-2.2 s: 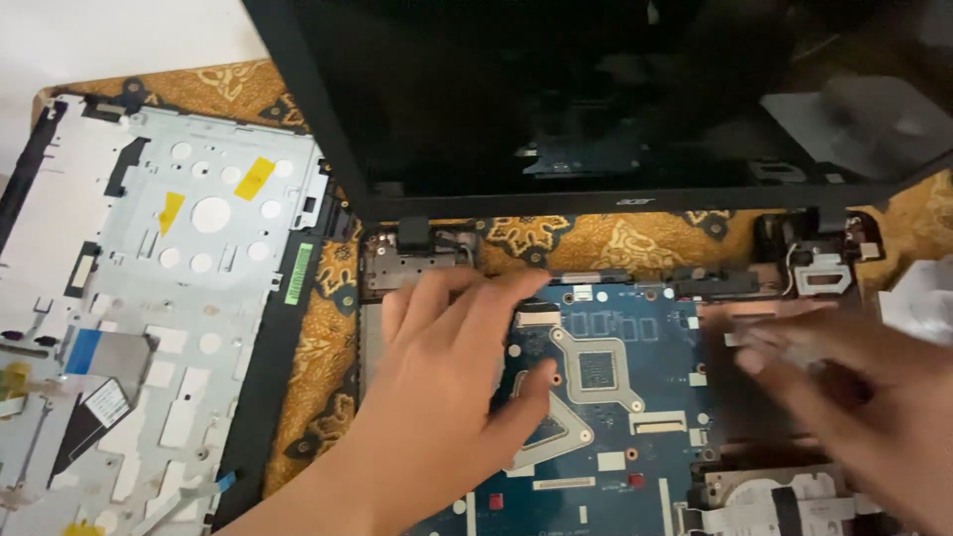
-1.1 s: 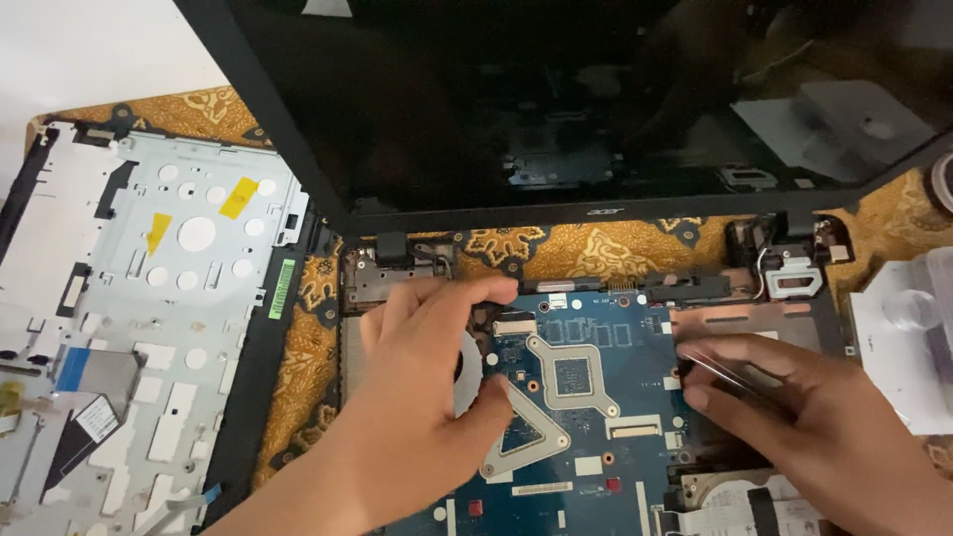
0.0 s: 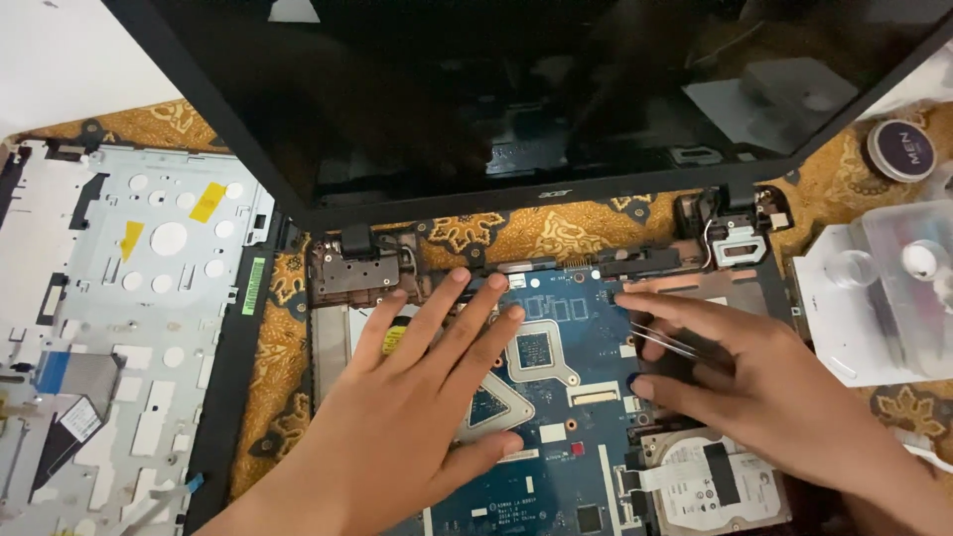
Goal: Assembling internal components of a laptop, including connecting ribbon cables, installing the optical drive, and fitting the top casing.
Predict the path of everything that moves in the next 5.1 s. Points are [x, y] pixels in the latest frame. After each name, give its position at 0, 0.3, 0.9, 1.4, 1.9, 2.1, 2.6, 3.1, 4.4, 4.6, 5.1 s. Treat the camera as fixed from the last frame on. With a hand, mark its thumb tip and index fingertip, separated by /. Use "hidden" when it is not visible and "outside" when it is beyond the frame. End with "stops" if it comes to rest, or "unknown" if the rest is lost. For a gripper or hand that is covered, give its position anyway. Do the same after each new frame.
left hand: [525, 441]/[519, 309] [478, 366]/[425, 254] [490, 399]/[442, 301] [476, 385]/[446, 302] [447, 363]/[444, 317] [444, 357]/[445, 319] [440, 365]/[445, 315] [432, 365]/[445, 322] [478, 530]/[429, 416] [479, 528]/[434, 415] [466, 524]/[429, 414]
right hand: [639, 391]/[611, 297] [641, 410]/[619, 290] [648, 396]/[634, 283] [650, 401]/[635, 285] [647, 399]/[633, 283] [649, 403]/[637, 282] [651, 407]/[639, 285] [645, 403]/[628, 284] outside outside outside

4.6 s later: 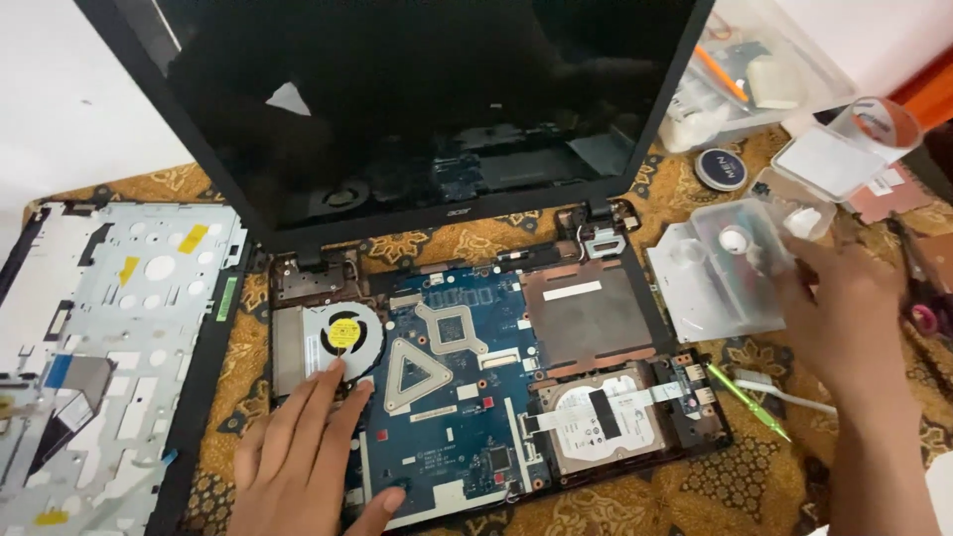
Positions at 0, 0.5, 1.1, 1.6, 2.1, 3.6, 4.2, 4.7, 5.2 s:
translucent rectangular plastic box: [743, 259] [743, 259] [745, 261] [780, 269] [878, 324] [861, 315] [894, 317] [910, 316] [887, 308]
small round cup with white contents: [733, 240] [733, 240] [735, 239] [762, 247] [862, 300] [841, 294] [876, 292] [893, 292] [871, 286]
left hand: [409, 480]/[368, 386] [393, 467]/[364, 383] [377, 450]/[349, 385] [370, 461]/[333, 386] [352, 477]/[317, 387] [310, 446]/[310, 391] [312, 442]/[309, 389] [322, 459]/[310, 389] [313, 451]/[310, 391]
right hand: [791, 269]/[787, 239] [768, 264]/[814, 230] [727, 303]/[791, 230] [761, 313]/[838, 237] [847, 361]/[949, 312] [832, 358]/[926, 303] [853, 352]/outside [858, 350]/outside [831, 340]/[933, 306]

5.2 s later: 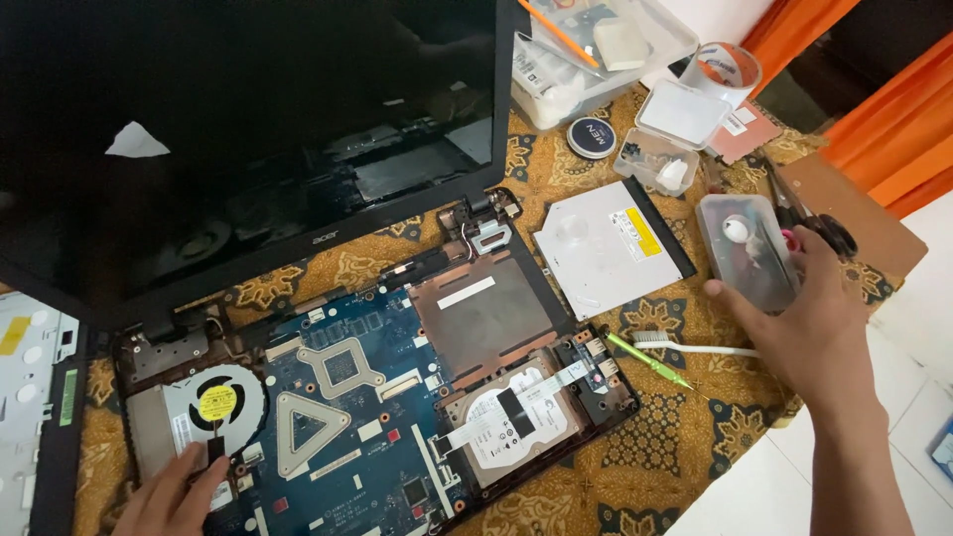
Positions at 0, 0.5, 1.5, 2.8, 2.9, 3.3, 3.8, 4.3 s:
small round cup with white contents: [736, 229] hidden hidden [725, 212] [702, 198] [583, 137] stops
left hand: [247, 520]/[229, 457] [246, 515]/[233, 458] [284, 521]/[262, 452] [274, 522]/[255, 448] [281, 524]/[255, 448] [273, 509]/[266, 447] outside/[249, 452] [308, 523]/[236, 454]
right hand: [712, 288]/[790, 235] [686, 256]/[700, 213] [675, 196]/[678, 177] [710, 224]/[713, 203] [685, 213]/[690, 189] [578, 141]/[584, 126] [573, 265]/[618, 185] [563, 301]/[607, 182]

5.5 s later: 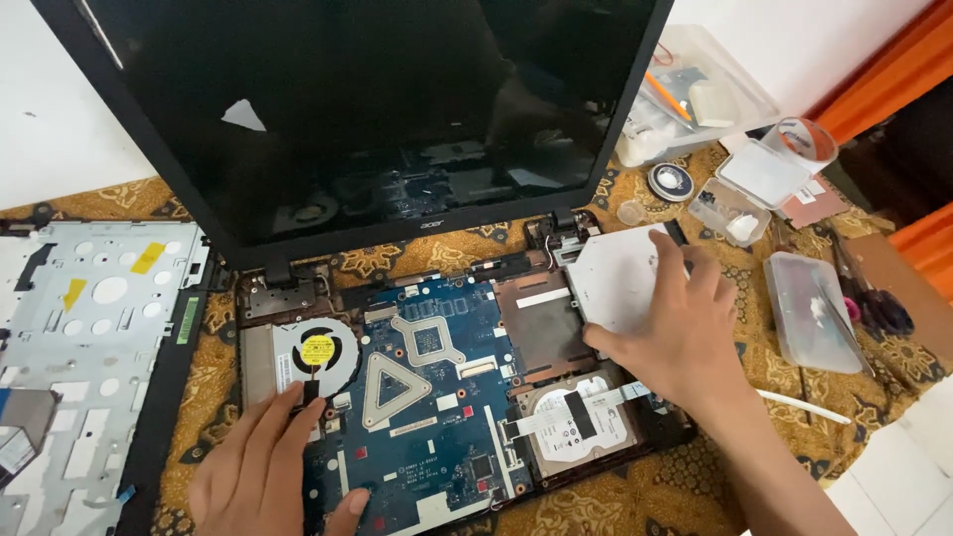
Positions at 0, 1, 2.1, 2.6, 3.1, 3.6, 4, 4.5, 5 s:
silver optical drive with yellow label: [628, 283] [603, 294] [568, 310] stops
green screwdriver: [705, 393] [705, 393] [705, 393] [705, 393] [705, 393] [705, 393] [712, 365] [717, 346] [721, 328]
white toothbrush: [797, 404] [797, 404] [797, 404] [797, 404] [797, 404] [797, 404] [747, 373] [749, 359] [752, 346]
left hand: [371, 480]/[320, 401] [370, 478]/[319, 399] [372, 475]/[314, 389] [377, 481]/[322, 389] [406, 516]/[331, 395] [374, 488]/[320, 397] [344, 494]/[297, 401] [330, 467]/[273, 403] [273, 401]/[203, 342]
right hand: [577, 327]/[656, 235] [564, 346]/[592, 270] [582, 319]/[627, 275] [581, 324]/[622, 276] [594, 300]/[614, 251] [659, 314]/[660, 274] [716, 382]/[707, 343] [659, 314]/[659, 283] [605, 238]/[592, 234]

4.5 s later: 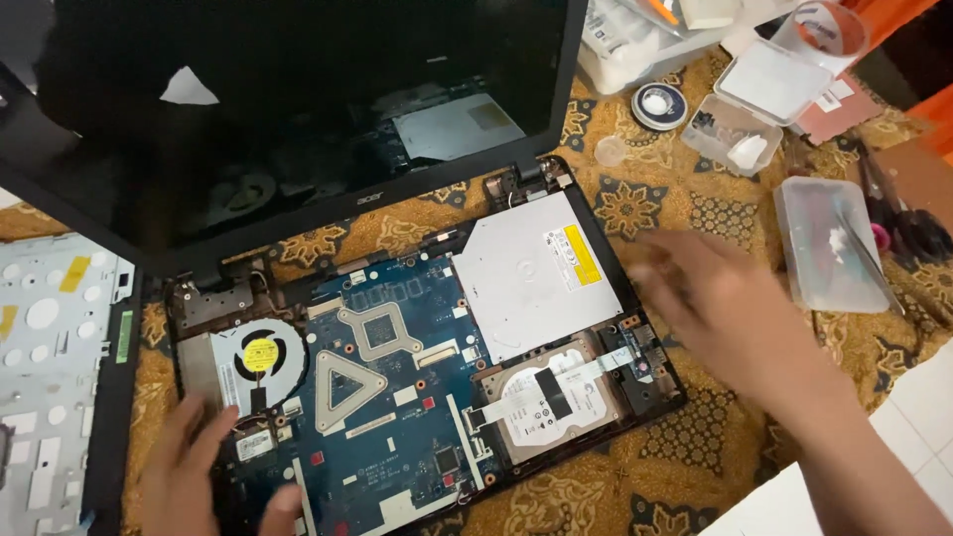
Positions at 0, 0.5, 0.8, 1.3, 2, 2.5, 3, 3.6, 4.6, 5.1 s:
green screwdriver: [708, 312] [716, 295] [722, 281] [722, 281] [722, 281] [722, 281] [722, 281] [722, 281] [722, 281] hidden
white toothbrush: [739, 320] [746, 303] [749, 294] [749, 294] hidden hidden hidden hidden hidden hidden
left hand: [297, 467]/[235, 406] [196, 426]/[115, 369] [52, 238]/[71, 222] [11, 202]/[97, 230] [52, 223]/[62, 230] [391, 385]/[353, 318] [420, 401]/[375, 325] [420, 406]/[372, 324] [412, 403]/[373, 325] [419, 405]/[413, 343]
right hand: [637, 276]/[637, 237] [573, 189]/[562, 183] [568, 182]/[561, 177] [574, 187]/[564, 179] [576, 197]/[563, 178] [572, 198]/[563, 184] [570, 204]/[569, 180] [568, 223]/[571, 196] [615, 302]/[590, 228] [572, 294]/[584, 220]

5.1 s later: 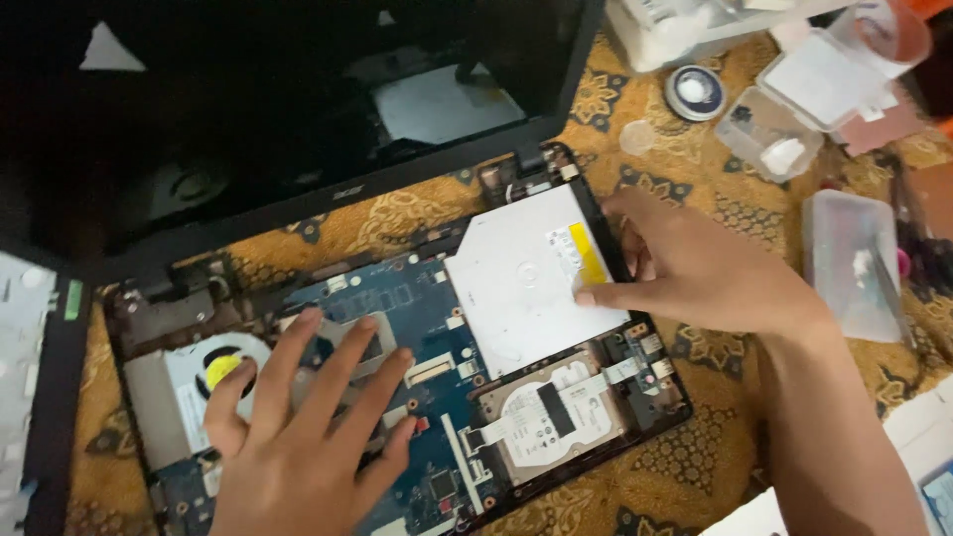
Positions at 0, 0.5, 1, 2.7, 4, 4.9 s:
left hand: [411, 424]/[403, 357] [404, 423]/[401, 369] [287, 460]/[262, 405] outside/[78, 475] outside/[64, 451] outside/[79, 455]
right hand: [580, 301]/[591, 211] [567, 322]/[613, 241] [557, 267]/[588, 207] unknown

